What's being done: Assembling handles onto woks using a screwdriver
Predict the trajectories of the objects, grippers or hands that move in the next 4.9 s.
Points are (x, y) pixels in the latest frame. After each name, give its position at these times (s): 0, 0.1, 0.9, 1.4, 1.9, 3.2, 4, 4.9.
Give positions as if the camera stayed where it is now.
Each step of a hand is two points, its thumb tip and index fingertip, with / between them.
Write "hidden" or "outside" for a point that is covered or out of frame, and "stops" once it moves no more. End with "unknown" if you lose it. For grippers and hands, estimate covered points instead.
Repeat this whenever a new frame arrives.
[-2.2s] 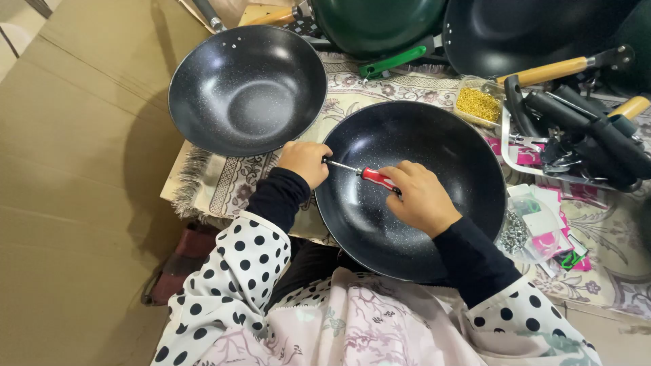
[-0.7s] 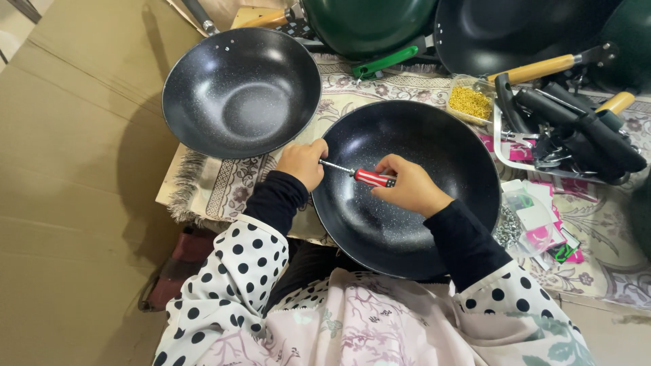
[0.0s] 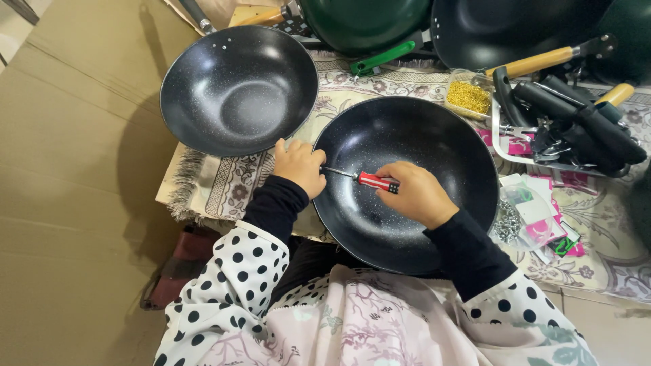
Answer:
left hand: (323, 177)/(320, 163) (322, 177)/(320, 164) (318, 172)/(320, 166) (318, 174)/(321, 166) (318, 168)/(323, 160) (315, 166)/(321, 152) (313, 175)/(321, 153) (314, 189)/(310, 165)
right hand: (380, 194)/(378, 176) (379, 194)/(376, 175) (377, 194)/(375, 176) (378, 181)/(375, 169) (381, 169)/(385, 173) (379, 196)/(379, 180) stops

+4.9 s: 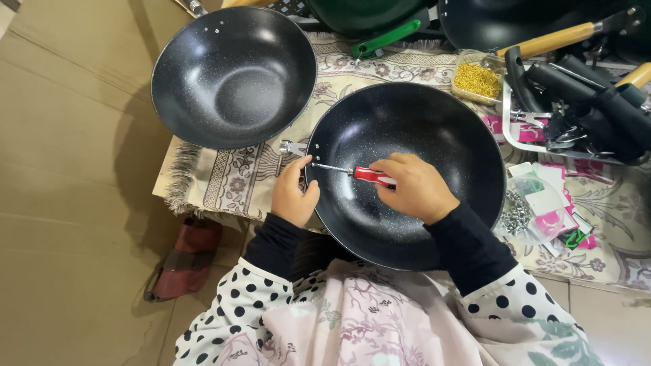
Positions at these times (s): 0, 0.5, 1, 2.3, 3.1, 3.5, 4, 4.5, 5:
red stars-and-stripes screwdriver: (366, 175) (362, 166) (364, 169) (364, 176) (392, 183) (487, 183) (553, 130) (529, 125) (534, 130)
left hand: (314, 182)/(310, 157) (314, 183)/(307, 159) (313, 184)/(308, 164) (311, 181)/(305, 163) (314, 179)/(306, 159) (427, 204)/(446, 170) (499, 183)/(519, 149) (466, 204)/(483, 174) (398, 230)/(404, 206)
right hand: (377, 186)/(373, 168) (377, 171)/(381, 167) (375, 183)/(376, 160) (375, 190)/(372, 172) (397, 197)/(396, 177) (490, 200)/(493, 173) (551, 145)/(561, 125) (526, 142)/(534, 126) (471, 208)/(472, 190)

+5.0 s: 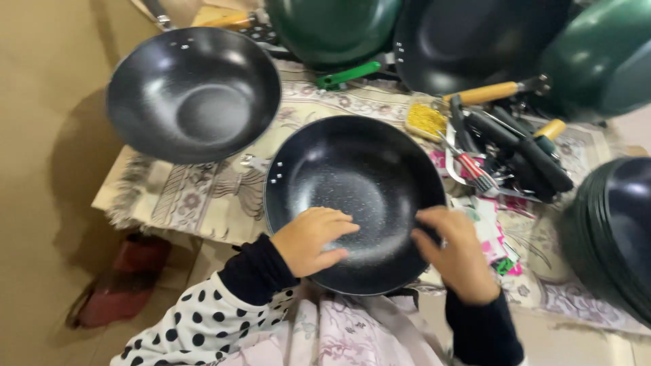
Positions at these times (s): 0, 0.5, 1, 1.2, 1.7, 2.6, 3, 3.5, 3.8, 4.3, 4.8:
black speckled wok: (355, 204) (360, 207) (357, 207) (354, 208) (351, 205) (350, 213) (349, 210) (336, 206) (329, 197) (332, 186) (335, 189)
left hand: (347, 252)/(354, 229) (276, 235)/(279, 230) (278, 241)/(277, 237) (283, 251)/(278, 245) (296, 270)/(291, 256) (253, 240)/(262, 229) (287, 282)/(281, 269) (336, 307)/(320, 300) (382, 289)/(384, 273) (406, 274)/(425, 242) (298, 275)/(296, 255)
right hand: (415, 234)/(416, 217) (367, 283)/(372, 272) (373, 274)/(376, 271) (383, 270)/(387, 273) (350, 302)/(356, 295) (403, 262)/(409, 264) (361, 304)/(364, 298) (433, 258)/(431, 259) (449, 254)/(447, 252) (454, 243)/(457, 236) (423, 248)/(424, 243)

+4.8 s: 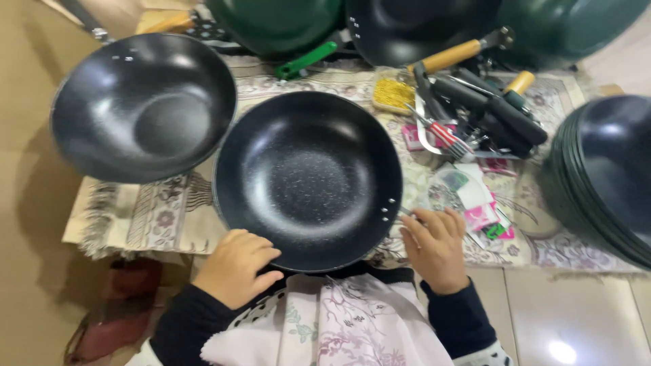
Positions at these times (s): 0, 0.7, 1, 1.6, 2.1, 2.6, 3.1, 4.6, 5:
black speckled wok: (308, 181) (306, 187) (304, 186) (302, 185) (296, 185) (295, 186) (299, 183) (303, 172) (303, 173)
black wok handle: (517, 121) (517, 121) (517, 121) (517, 121) (517, 121) (517, 121) (516, 111) (447, 253) (442, 258)
left hand: (282, 274)/(278, 254) (315, 285)/(317, 272) (326, 289)/(325, 273) (410, 204)/(425, 179) (418, 196)/(421, 179) (418, 190)/(426, 170) (421, 180)/(427, 162) (396, 253)/(406, 227) (396, 251)/(405, 228)
right hand: (404, 226)/(403, 221) (406, 204)/(409, 189) (405, 207)/(406, 190) (430, 219)/(433, 211) (442, 214)/(446, 209) (418, 204)/(424, 194) (497, 129)/(497, 120) (445, 268)/(452, 240) (441, 271)/(445, 244)

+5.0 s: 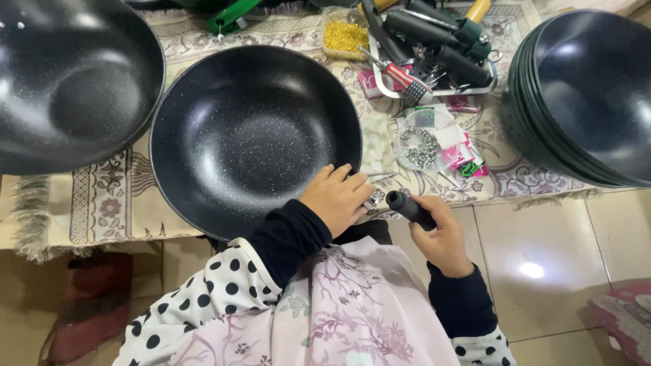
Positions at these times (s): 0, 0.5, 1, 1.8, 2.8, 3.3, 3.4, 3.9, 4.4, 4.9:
black wok handle: (412, 210) (408, 216) (405, 217) (401, 218) (405, 224) (405, 225) (403, 224) (399, 221) (397, 219) (396, 214)
right hand: (411, 223)/(412, 196) (407, 227)/(410, 201) (404, 226)/(406, 203) (400, 229)/(399, 203) (410, 238)/(406, 210) (412, 239)/(406, 211) (412, 239)/(405, 212) (405, 234)/(402, 209) (402, 232)/(404, 212) (403, 225)/(404, 206)

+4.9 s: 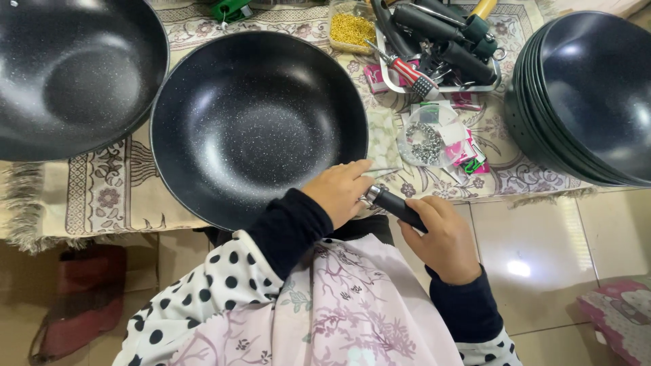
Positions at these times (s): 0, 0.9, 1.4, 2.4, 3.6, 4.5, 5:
black speckled wok: (259, 132) (257, 143) (257, 149) (253, 153) (250, 151) (253, 140) (253, 140)
black wok handle: (400, 208) (425, 167) (427, 157) stops
left hand: (369, 205)/(371, 182) (335, 229)/(349, 191) (340, 229)/(355, 190) (392, 167)/(394, 143) (403, 158)/(400, 131) (370, 90)/(374, 79) (372, 90)/(376, 79)
right hand: (405, 220)/(407, 201) (431, 176)/(460, 163) (447, 163)/(470, 144) (454, 161)/(469, 145) (458, 80)/(457, 70) (422, 95)/(423, 71) (429, 99)/(431, 78)

